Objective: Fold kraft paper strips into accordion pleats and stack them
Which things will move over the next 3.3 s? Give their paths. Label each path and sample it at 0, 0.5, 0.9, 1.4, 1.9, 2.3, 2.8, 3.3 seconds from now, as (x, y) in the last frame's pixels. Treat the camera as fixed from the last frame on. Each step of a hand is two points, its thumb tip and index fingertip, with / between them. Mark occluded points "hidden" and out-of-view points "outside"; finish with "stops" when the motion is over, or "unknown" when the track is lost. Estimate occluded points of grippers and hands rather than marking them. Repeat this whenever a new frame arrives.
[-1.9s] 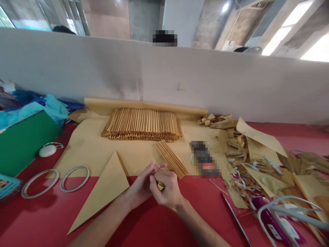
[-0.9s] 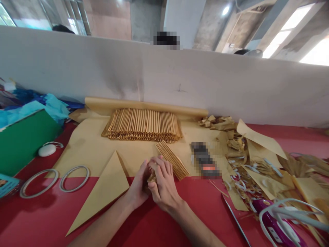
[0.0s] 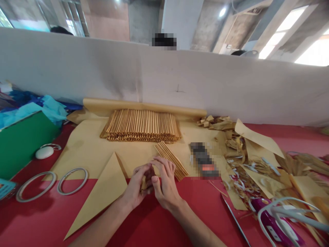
crumpled kraft paper ball: (148, 178) (149, 175) (149, 178) (146, 173) (144, 170) (139, 171) (139, 170) (142, 173)
left hand: (152, 163)/(148, 174) (153, 162)/(149, 168) (154, 165)/(154, 158) (143, 157)/(149, 165) (140, 156)/(147, 160) stops
right hand: (154, 175)/(150, 163) (153, 175)/(148, 161) (154, 176)/(148, 164) (152, 177)/(145, 165) (152, 177)/(143, 167) (152, 176)/(146, 168) (144, 178)/(145, 174) (145, 176)/(143, 163)

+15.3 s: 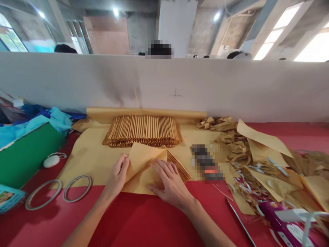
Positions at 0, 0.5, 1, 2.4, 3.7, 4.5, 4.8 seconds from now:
folded kraft paper sheet: (142, 167) (137, 173) (151, 177) (150, 169) (158, 176) (163, 190) (158, 199)
small pleated kraft paper strip: (178, 165) (178, 165) (169, 159) (171, 134) stops
left hand: (129, 158)/(131, 164) (123, 160)/(124, 152) (144, 184)/(147, 170) (146, 180)/(146, 164) (151, 183)/(156, 178) (157, 196)/(157, 189) (152, 190)/(152, 182)
right hand: (151, 186)/(151, 166) (148, 199)/(141, 183) (173, 167)/(170, 155) (158, 190)/(148, 183) (165, 175)/(165, 175) (166, 178)/(165, 176) (161, 188)/(162, 191)

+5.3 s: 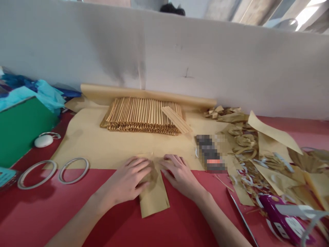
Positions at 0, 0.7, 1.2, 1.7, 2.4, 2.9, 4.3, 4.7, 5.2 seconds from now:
folded kraft paper sheet: (154, 188) (156, 190) (156, 191) (156, 189) (152, 184) (152, 184) (148, 193) (148, 192) (146, 186)
left hand: (149, 182)/(155, 169) (153, 184)/(159, 164) (156, 186)/(159, 163) (156, 187)/(158, 163) (140, 170)/(142, 162) (139, 171)/(137, 162) (129, 167)/(138, 164) (128, 166)/(139, 159) (126, 164)/(139, 160)
right hand: (165, 169)/(158, 165) (167, 167)/(158, 162) (168, 167)/(158, 163) (166, 169)/(156, 162) (166, 170)/(157, 167) (166, 170)/(158, 168) (146, 172)/(136, 165) (146, 172)/(137, 163) (147, 184)/(139, 182)

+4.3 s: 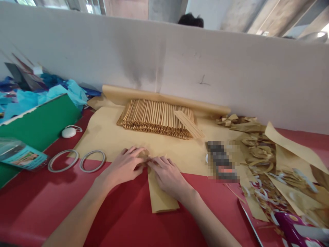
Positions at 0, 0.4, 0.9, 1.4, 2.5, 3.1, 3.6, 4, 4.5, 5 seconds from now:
folded kraft paper sheet: (158, 191) (158, 190) (156, 184) (160, 183) (169, 168) (167, 159) (168, 163) (167, 155) (165, 156) (163, 156)
left hand: (141, 164)/(149, 162) (140, 163)/(150, 158) (138, 161)/(150, 159) (140, 162)/(150, 159) (161, 170)/(163, 154) (154, 162)/(157, 164) (159, 173)/(159, 172) (158, 166)/(163, 162) (159, 171)/(163, 170) (151, 180)/(161, 172)
right hand: (156, 171)/(147, 163) (157, 171)/(148, 161) (158, 182)/(149, 180) (155, 225)/(148, 221) (179, 165)/(173, 160) (182, 167)/(176, 169) (174, 175)/(172, 177) (176, 165)/(173, 165) (173, 163)/(171, 162) (172, 163)/(171, 162)

